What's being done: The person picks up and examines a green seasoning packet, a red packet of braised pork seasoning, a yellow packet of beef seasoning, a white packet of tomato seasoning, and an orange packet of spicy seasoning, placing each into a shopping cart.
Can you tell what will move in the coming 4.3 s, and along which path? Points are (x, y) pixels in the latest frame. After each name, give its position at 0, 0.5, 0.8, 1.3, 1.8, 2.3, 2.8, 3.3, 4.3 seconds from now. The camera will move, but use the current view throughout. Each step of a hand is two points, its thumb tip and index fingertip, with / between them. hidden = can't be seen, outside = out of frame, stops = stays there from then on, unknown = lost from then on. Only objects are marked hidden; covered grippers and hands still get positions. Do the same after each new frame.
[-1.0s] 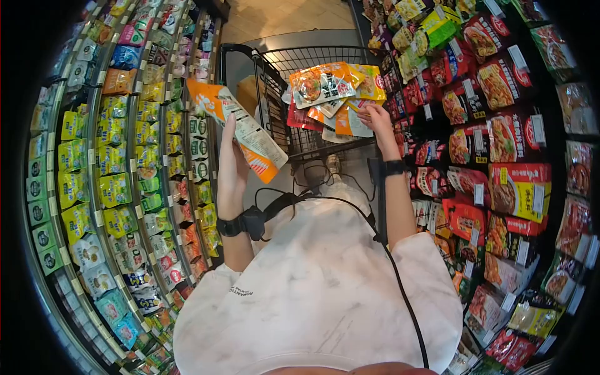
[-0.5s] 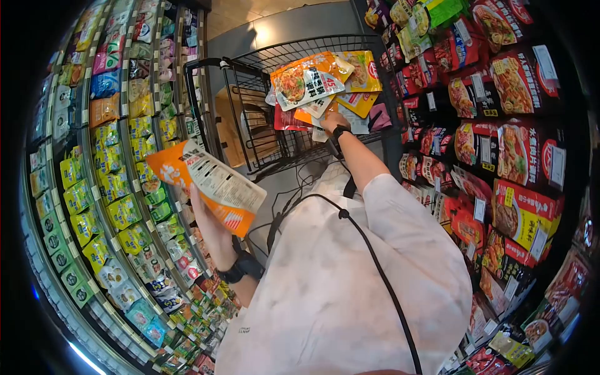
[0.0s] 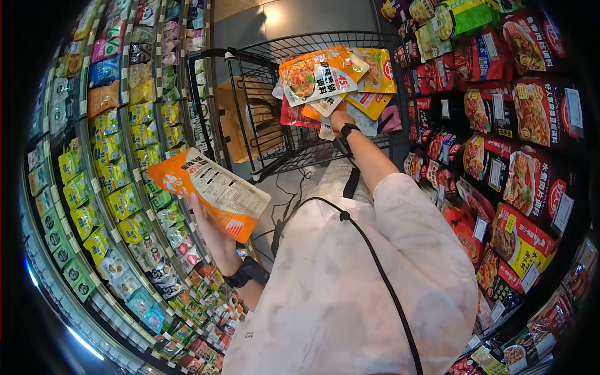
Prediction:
orange and white seasoning packet: (214, 192) (202, 169) (197, 171) (133, 189) (117, 198) (117, 191) (161, 139) (261, 85) (277, 108)
orange and pale blue spicy seasoning packet marked 45: (359, 121) (331, 117) (264, 160) (173, 216) (177, 204) (180, 198) (224, 161) (311, 115) (323, 114)
left hand: (191, 198)/(202, 183) (180, 178)/(198, 160) (184, 183)/(200, 161) (175, 210)/(175, 189) (152, 211)/(157, 195) (157, 205)/(160, 191) (201, 165)/(206, 149) (291, 108)/(296, 104) (301, 115)/(298, 115)
right hand: (333, 121)/(336, 122) (345, 109)/(348, 107) (269, 172)/(275, 164) (192, 264)/(175, 253) outside outside outside outside (485, 372)/outside

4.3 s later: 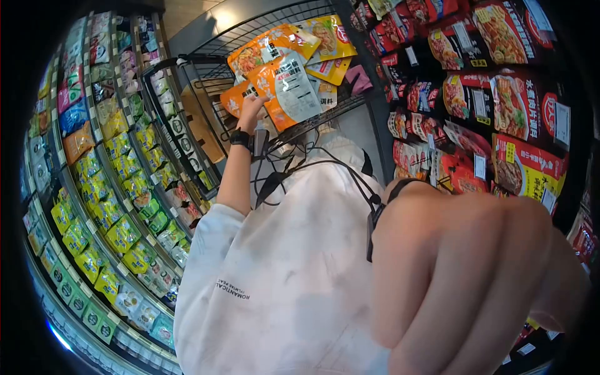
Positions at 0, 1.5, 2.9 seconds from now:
orange and white seasoning packet: (240, 97) (252, 109) (252, 109)
orange and pale blue spicy seasoning packet marked 45: (288, 90) (360, 251) (421, 219)
left hand: (265, 97)/(262, 98) (365, 249)/(358, 249) (423, 212)/(424, 208)
right hand: (545, 322)/(495, 343) (378, 284)/(390, 260) (427, 224)/(424, 219)

